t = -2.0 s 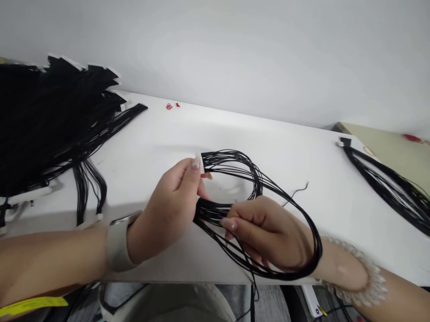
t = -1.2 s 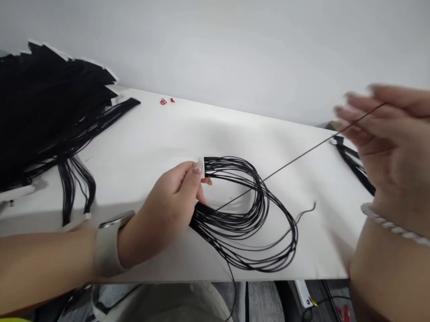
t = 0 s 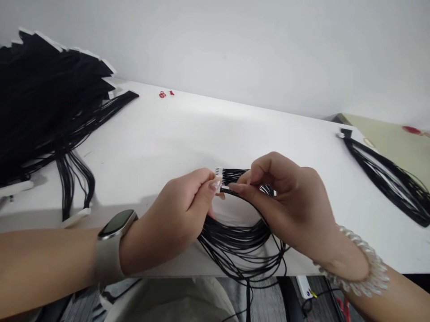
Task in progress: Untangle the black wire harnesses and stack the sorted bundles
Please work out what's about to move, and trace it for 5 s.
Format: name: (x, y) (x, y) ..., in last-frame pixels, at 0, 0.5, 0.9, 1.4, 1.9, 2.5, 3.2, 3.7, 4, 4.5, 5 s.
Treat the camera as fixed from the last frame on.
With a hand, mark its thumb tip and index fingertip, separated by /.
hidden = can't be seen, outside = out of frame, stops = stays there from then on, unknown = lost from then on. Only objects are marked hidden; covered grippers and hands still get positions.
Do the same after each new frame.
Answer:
black wire harness with white connectors: (241, 233) (240, 236) (238, 234) (238, 235) (237, 235) (239, 228) (245, 199) (244, 220) (238, 232) (237, 236) (231, 236)
left hand: (219, 180)/(208, 207) (220, 184)/(208, 208) (216, 179)/(205, 208) (217, 181)/(206, 209) (217, 182)/(207, 208) (215, 177)/(206, 203) (196, 149)/(196, 183) (208, 166)/(203, 198) (214, 174)/(206, 203) (211, 175)/(206, 209) (213, 177)/(206, 208)
right hand: (241, 188)/(251, 185) (244, 191)/(254, 198) (252, 192)/(260, 192) (248, 193)/(259, 197) (247, 194)/(253, 196) (244, 184)/(252, 181) unknown

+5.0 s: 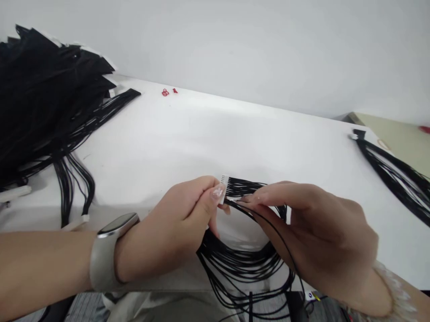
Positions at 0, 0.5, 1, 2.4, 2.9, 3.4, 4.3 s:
black wire harness with white connectors: (243, 255) (242, 258) (243, 258) (261, 220) (254, 234) (252, 243) (250, 260)
left hand: (222, 185)/(213, 220) (224, 190)/(216, 221) (226, 192)/(217, 219) (208, 160)/(205, 195) (216, 174)/(210, 204) (221, 185)/(212, 213) (225, 192)/(214, 218)
right hand: (255, 214)/(257, 206) (249, 215)/(262, 215) (250, 207)/(265, 217) (307, 211)/(323, 215) (302, 170)/(315, 131) (265, 194)/(261, 196) (246, 206)/(243, 208)

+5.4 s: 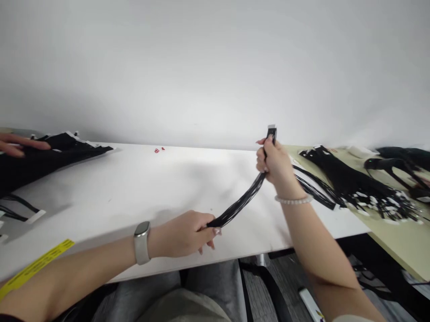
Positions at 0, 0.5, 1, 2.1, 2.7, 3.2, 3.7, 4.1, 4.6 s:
black wire harness with white connectors: (245, 199) (270, 177) (282, 167) (306, 186) (295, 184) stops
black wire harness with loose ends: hidden hidden hidden hidden (243, 157) (254, 160) (236, 188) (225, 198) (219, 208)
left hand: (218, 231)/(219, 241) (193, 239)/(210, 237) (203, 229)/(205, 225) unknown

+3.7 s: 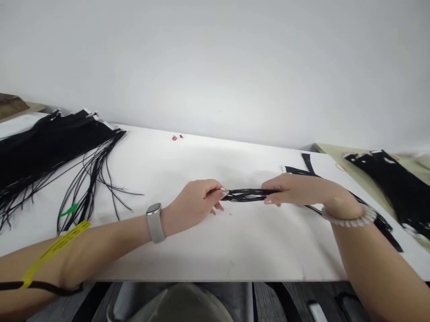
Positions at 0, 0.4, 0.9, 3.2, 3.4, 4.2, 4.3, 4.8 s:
black wire harness with loose ends: (269, 194) (252, 206) (242, 217) (255, 201) (256, 199) (248, 184) (243, 185) (273, 175)
left hand: (228, 191)/(227, 201) (216, 193)/(211, 214) (218, 197)/(212, 217) (221, 218)/(213, 187) (213, 211)/(207, 202) (206, 177)/(197, 189) (199, 167)/(194, 175) (199, 168)/(186, 171)
right hand: (264, 201)/(272, 205) (225, 198)/(231, 209) (231, 205)/(228, 214) (301, 151)/(297, 159) (303, 156)/(304, 161) (315, 146)/(296, 135) (312, 149)/(291, 138) (408, 170)/(382, 158)

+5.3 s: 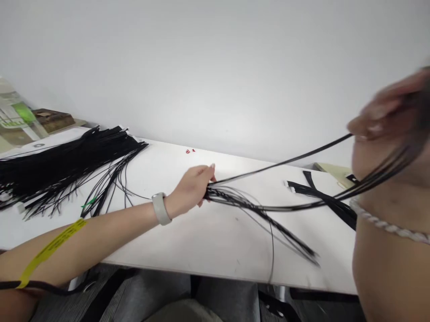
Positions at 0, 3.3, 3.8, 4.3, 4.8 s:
black wire harness with loose ends: (269, 206) (237, 215) (234, 218) stops
left hand: (216, 166)/(212, 185) (213, 182)/(210, 200) (214, 185)/(212, 202) (215, 188)/(215, 204) (217, 187)/(216, 203)

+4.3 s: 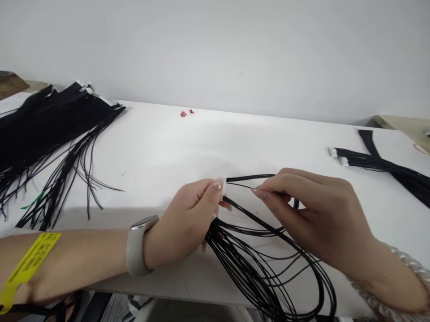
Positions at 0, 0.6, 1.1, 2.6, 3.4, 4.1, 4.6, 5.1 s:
black wire harness with loose ends: (262, 249) (264, 252) (269, 251) (267, 244) (258, 252) (259, 259) (259, 261) (257, 247)
left hand: (224, 183)/(223, 209) (227, 181)/(225, 208) (221, 171)/(220, 198) (224, 175)/(219, 204) (227, 180)/(226, 206) (228, 184)/(224, 213) (232, 185)/(227, 214) (221, 171)/(219, 198)
right hand: (265, 198)/(261, 198) (254, 205)/(266, 181) unknown

